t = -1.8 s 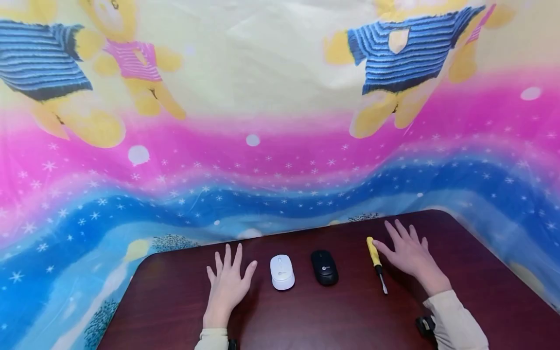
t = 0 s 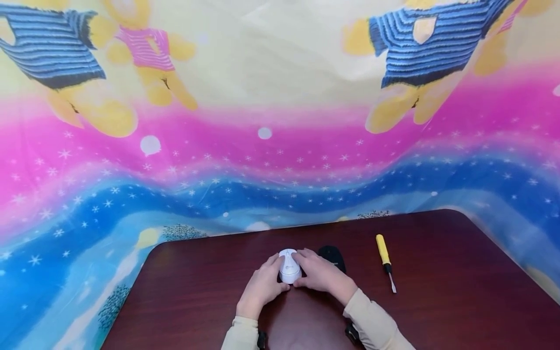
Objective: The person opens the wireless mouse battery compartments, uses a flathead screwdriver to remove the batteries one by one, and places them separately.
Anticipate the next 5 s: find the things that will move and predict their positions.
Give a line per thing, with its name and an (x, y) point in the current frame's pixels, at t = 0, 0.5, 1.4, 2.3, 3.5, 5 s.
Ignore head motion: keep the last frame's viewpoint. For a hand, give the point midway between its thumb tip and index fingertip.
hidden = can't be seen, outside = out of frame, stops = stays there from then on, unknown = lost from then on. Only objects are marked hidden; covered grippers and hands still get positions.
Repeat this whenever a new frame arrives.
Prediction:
white wireless mouse: (290, 266) (290, 266) (288, 266) (287, 257) (292, 256) (283, 251)
white battery cover: hidden hidden hidden hidden (293, 247) (301, 256)
left hand: (289, 272) (288, 271) (286, 270) (285, 251) (290, 247) (279, 243)
right hand: (296, 270) (296, 271) (293, 269) (292, 248) (293, 245) (304, 255)

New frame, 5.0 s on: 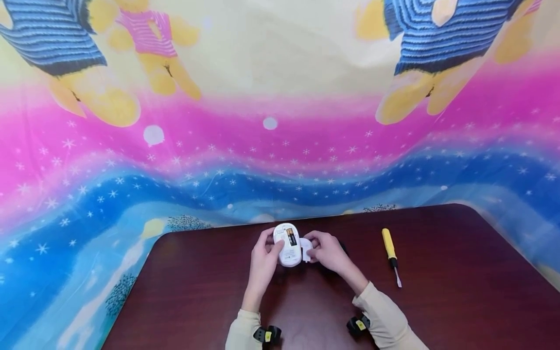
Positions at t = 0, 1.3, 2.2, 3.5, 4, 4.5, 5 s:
white battery cover: (306, 250) (306, 265) stops
right hand: (309, 249) (311, 261) (322, 245) (359, 223) (385, 224) (393, 234) (393, 239)

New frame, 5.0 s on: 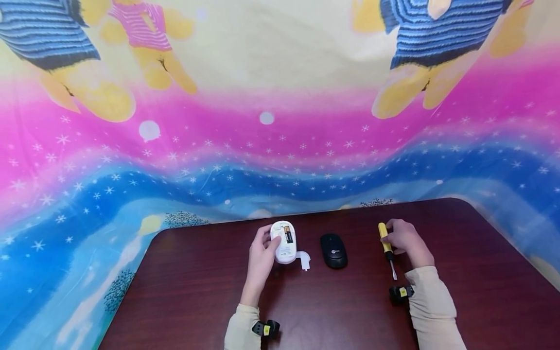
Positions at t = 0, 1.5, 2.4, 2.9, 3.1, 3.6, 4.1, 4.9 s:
white wireless mouse: (283, 242) (283, 245) (287, 249) stops
yellow-handled flathead screwdriver: (387, 249) (359, 209) (331, 205) (318, 213) (317, 214) (313, 217) stops
black and gold battery: (288, 234) (288, 238) (292, 241) (296, 241) stops
left hand: (280, 233) (280, 235) (286, 237) (290, 237) stops
right hand: (390, 234) (368, 198) (339, 198) (325, 208) (322, 210) (313, 216) (303, 226) (303, 222)

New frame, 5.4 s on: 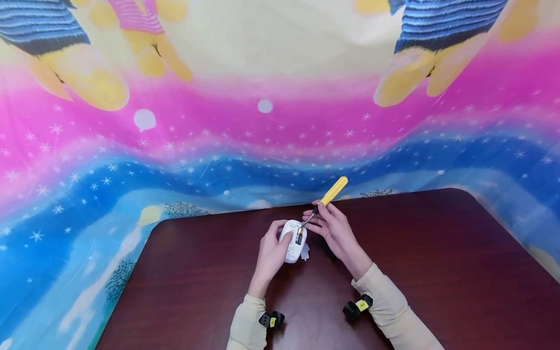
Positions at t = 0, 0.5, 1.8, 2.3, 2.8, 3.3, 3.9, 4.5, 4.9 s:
white wireless mouse: (293, 241) (291, 239) (288, 232) (286, 232) (286, 233) (285, 234) (286, 235) (283, 233) (282, 233)
yellow-handled flathead screwdriver: (325, 201) (327, 203) (365, 212) (371, 214) (377, 216) (377, 219) (381, 223) (381, 228) (379, 231)
black and gold battery: (299, 236) (296, 232) (293, 224) (291, 224) stops
left hand: (293, 229) (290, 227) (285, 221) (282, 222) stops
right hand: (318, 203) (326, 203) (375, 214) (380, 214) (384, 216) (386, 220) (390, 222) (389, 227) (387, 229)

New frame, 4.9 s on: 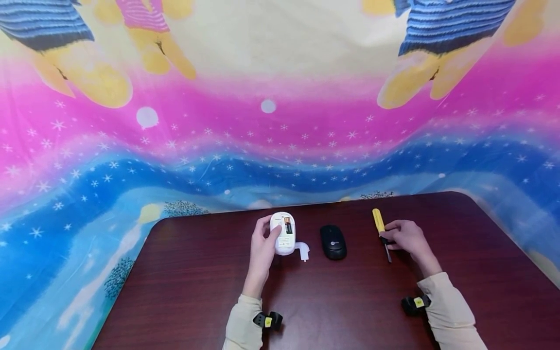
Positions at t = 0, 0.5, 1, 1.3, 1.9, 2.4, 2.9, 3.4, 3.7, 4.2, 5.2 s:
white wireless mouse: (283, 233) (284, 233) (285, 234) (286, 234) (288, 236) stops
yellow-handled flathead screwdriver: (382, 233) (379, 235) (346, 239) stops
black and gold battery: (288, 225) (289, 225) (290, 226) (292, 226) (292, 228) (293, 227) (294, 226) (296, 229) (296, 232) (298, 233) (293, 230)
left hand: (280, 223) (281, 223) (283, 223) (284, 223) (284, 224) (285, 224) (287, 224) (288, 226) (290, 228) (291, 230) (286, 227)
right hand: (388, 231) (387, 228) (388, 210) (381, 208) (358, 207) (330, 212) (297, 222) (297, 227) (299, 227) (301, 228) (296, 226)

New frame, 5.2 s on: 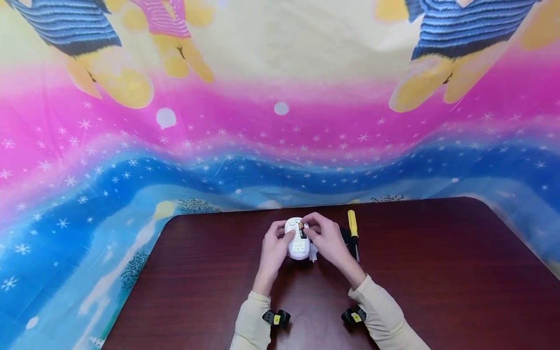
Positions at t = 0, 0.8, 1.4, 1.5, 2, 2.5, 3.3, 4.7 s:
white wireless mouse: (297, 238) (299, 241) (298, 241) (298, 241) (298, 241) (298, 239) (296, 238) (280, 244)
black and gold battery: (303, 230) (304, 233) (304, 233) (304, 233) (304, 234) (304, 230) (303, 229) (303, 256)
left hand: (295, 227) (297, 229) (297, 230) (297, 231) (297, 231) (296, 229) (293, 228) (277, 235)
right hand: (305, 226) (306, 229) (306, 230) (306, 230) (306, 230) (304, 227) (305, 221) (302, 249)

